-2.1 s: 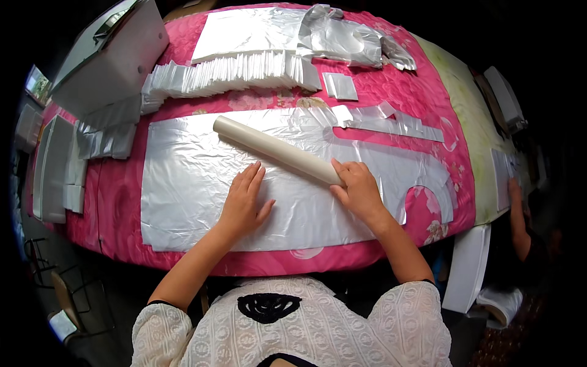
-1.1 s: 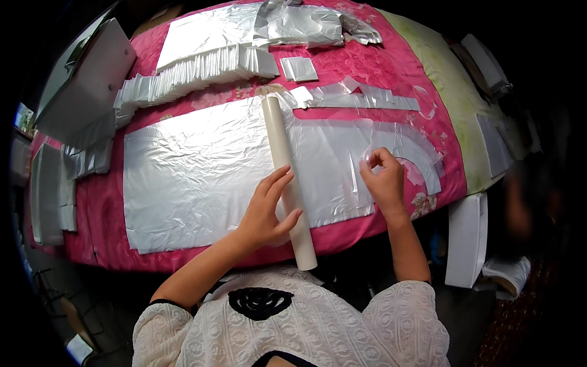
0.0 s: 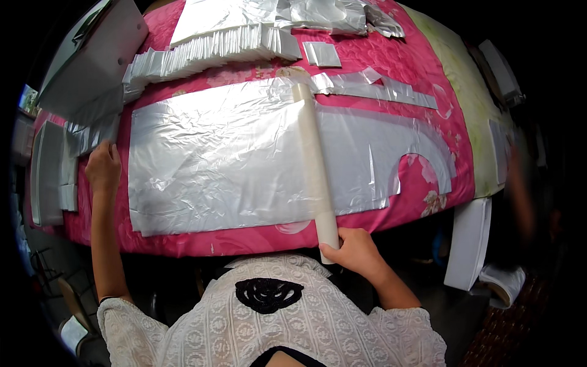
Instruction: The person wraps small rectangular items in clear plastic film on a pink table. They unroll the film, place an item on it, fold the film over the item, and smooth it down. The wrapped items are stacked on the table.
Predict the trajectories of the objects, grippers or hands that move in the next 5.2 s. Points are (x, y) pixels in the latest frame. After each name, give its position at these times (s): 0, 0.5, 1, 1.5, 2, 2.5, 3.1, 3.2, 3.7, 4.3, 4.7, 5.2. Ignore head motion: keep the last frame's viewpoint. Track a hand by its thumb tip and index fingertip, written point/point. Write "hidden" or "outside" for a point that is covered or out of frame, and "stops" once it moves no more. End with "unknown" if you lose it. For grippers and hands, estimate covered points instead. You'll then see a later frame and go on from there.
white plastic pipe: (316, 171) (317, 170) (314, 168) (314, 168) (314, 168) (314, 168) (314, 168) (314, 168) (314, 168) (314, 168) (314, 168) (217, 181)
thin translucent plastic sheet: (252, 158) (254, 158) (251, 156) (254, 155) (239, 153) (226, 160) (239, 156) (239, 156) (223, 157) (227, 159) (223, 159) (211, 160)
left hand: (119, 145)/(115, 143) (302, 180)/(299, 145) (300, 182)/(295, 145) (299, 182)/(296, 146) (301, 180)/(296, 147) (303, 182)/(295, 144) (252, 168)/(223, 136) (252, 168)/(224, 136) (252, 167)/(224, 136) (258, 167)/(229, 136) (252, 168)/(218, 134) (165, 200)/(155, 176)
right hand: (323, 247)/(334, 241) (320, 249)/(335, 245) (314, 74)/(303, 85) (456, 72)/(444, 65) (148, 162)/(153, 133) (268, 117)/(250, 97) (384, 77)/(400, 63) (425, 86)/(441, 91) (305, 91)/(296, 77) (308, 50)/(310, 50) (362, 145)/(366, 121) (204, 257)/(183, 237)

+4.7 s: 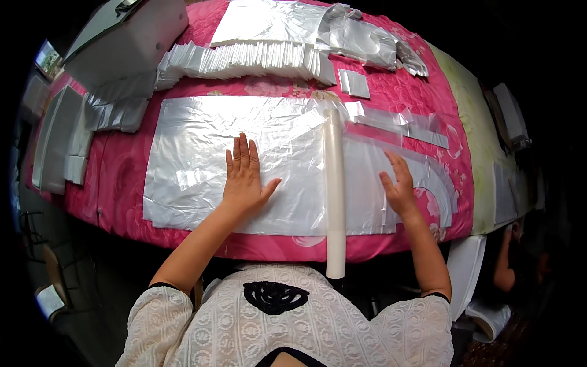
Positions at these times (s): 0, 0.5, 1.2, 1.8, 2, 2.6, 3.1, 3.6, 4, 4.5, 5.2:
white plastic pipe: (335, 188) (247, 185) (164, 188) (246, 156) (256, 169) (242, 222) (241, 229) (259, 239) (279, 190) (278, 192) (287, 194)
thin translucent plastic sheet: (249, 165) (239, 164) (167, 164) (256, 129) (267, 140) (257, 202) (263, 199) (306, 171) (288, 175) (286, 178) (283, 180)
left hand: (276, 179)/(249, 140) (187, 194)/(179, 168) (184, 252)/(169, 229) (237, 247)/(243, 223) (234, 252)/(254, 236) (228, 255)/(228, 255) (229, 271)/(226, 261) (205, 270)/(210, 246) (271, 239)/(282, 210) (285, 265)/(289, 221) (284, 257)/(294, 229)
right hand: (380, 173)/(386, 152) (219, 256)/(201, 233) (152, 205)/(146, 176) (226, 152)/(237, 136) (240, 165)/(249, 148) (317, 121)/(319, 119) (300, 140)/(304, 148) (346, 119)/(349, 127) (308, 121)/(311, 126) (287, 201)/(286, 180) (300, 203)/(293, 184)

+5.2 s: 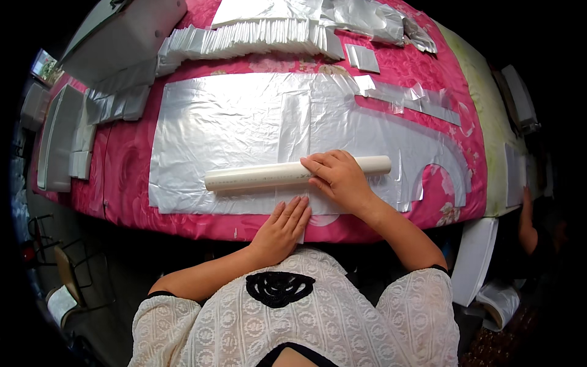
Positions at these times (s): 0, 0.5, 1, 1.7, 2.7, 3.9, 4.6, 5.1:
white plastic pipe: (298, 172) (298, 95) stops
thin translucent plastic sheet: (294, 156) (294, 156) (294, 199) (299, 145) (297, 151) (295, 158) (299, 161) (291, 161)
left hand: (296, 239)/(306, 208) (282, 245)/(297, 226) (273, 236)/(284, 227) (280, 161)/(278, 149) (283, 181)/(289, 169) (283, 164)/(267, 137) (318, 189)/(291, 138) (246, 232)/(253, 233)
right hand: (313, 181)/(305, 161) (308, 110)/(305, 89) (311, 197)/(296, 183) (310, 164)/(310, 166) (314, 167)/(304, 150) (307, 158)/(313, 172) (308, 172)/(319, 169) (260, 177)/(268, 141)

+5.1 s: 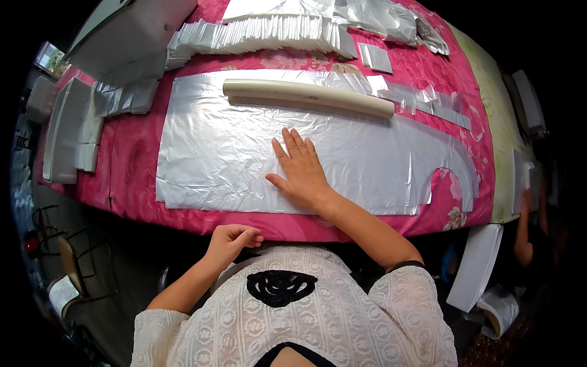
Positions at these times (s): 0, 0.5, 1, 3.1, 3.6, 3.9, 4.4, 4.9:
white plastic pipe: (310, 95) (310, 95) (310, 95) (405, 155) (406, 155) (412, 164) (258, 167) (237, 159)
thin translucent plastic sheet: (299, 161) (238, 233) (388, 53) (384, 59) stops
thin translucent plastic sheet: (275, 143) (275, 143) (275, 143) (275, 143) (304, 144) (311, 144) (313, 144) (304, 142)
left hand: (253, 231)/(260, 231) (238, 237)/(238, 231) (248, 226)/(249, 205) (224, 150)/(218, 120) (245, 159)/(251, 144) (278, 146)/(285, 136) (208, 128)/(216, 120) (236, 136)/(223, 121)
right hand: (267, 176)/(276, 139) (249, 230)/(247, 220) (387, 59)/(390, 60) (399, 218)/(411, 183) (396, 204)/(411, 178) (402, 221)/(419, 191) (282, 230)/(283, 188) (337, 155)/(354, 129)

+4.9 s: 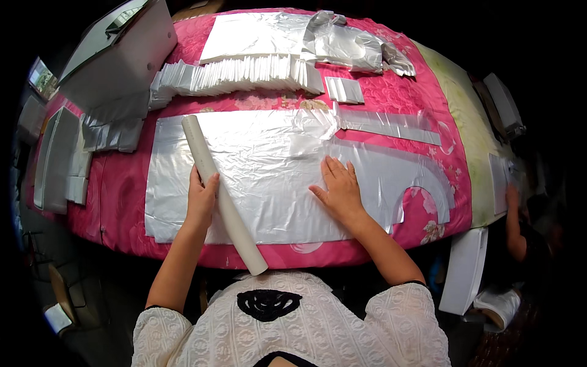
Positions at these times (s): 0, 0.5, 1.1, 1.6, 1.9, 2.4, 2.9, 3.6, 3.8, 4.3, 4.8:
white plastic pipe: (218, 195) (230, 188) (284, 190) (309, 191) (307, 191) (307, 191) (307, 191) (307, 191) (308, 192) (317, 191) (317, 191)
thin translucent plastic sheet: (280, 176) (284, 180) (287, 180) (283, 177) (282, 176) (264, 177) (266, 176) (267, 178) (265, 179) (270, 178) (272, 180)
left hand: (216, 173)/(204, 159) (235, 168)/(217, 153) (290, 190)/(269, 159) (314, 191)/(299, 159) (275, 179)/(293, 184) (258, 208)/(262, 209) (248, 189)/(252, 193) (217, 187)/(220, 188) (208, 183)/(210, 186) (179, 182)/(169, 170) (259, 230)/(260, 207)
right hand: (310, 187)/(325, 161) (457, 152)/(459, 153) (422, 123)/(424, 124) (429, 98)/(431, 98) (289, 218)/(292, 208) (273, 213)/(278, 202) (314, 180)/(313, 180) (324, 223)/(346, 186) (301, 247)/(325, 206) (320, 231)/(342, 200) (422, 153)/(426, 147)

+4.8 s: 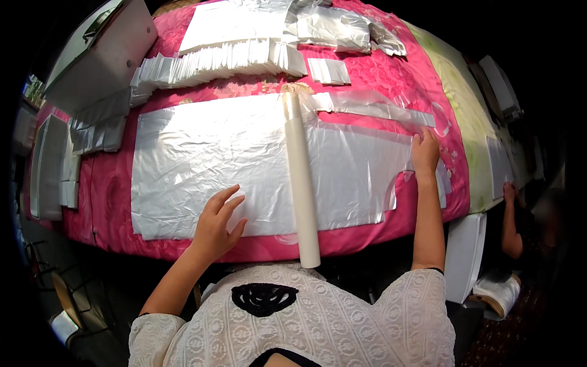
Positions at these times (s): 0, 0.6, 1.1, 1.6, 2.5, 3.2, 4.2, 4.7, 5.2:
white plastic pipe: (301, 178) (302, 179) (303, 180) (304, 180) (305, 179) (301, 180) (166, 196) (152, 199) (181, 182)
thin translucent plastic sheet: (257, 168) (261, 168) (262, 172) (244, 168) (229, 168) (229, 168) (165, 171) (148, 177) (181, 155)
right hand: (414, 134)/(419, 128) (424, 159)/(427, 151) (345, 197)/(354, 194) (304, 253)/(324, 238) (303, 257)/(320, 249) (313, 199)/(309, 177) (158, 226)/(146, 204) (134, 198)/(157, 167) (156, 186)/(168, 167)

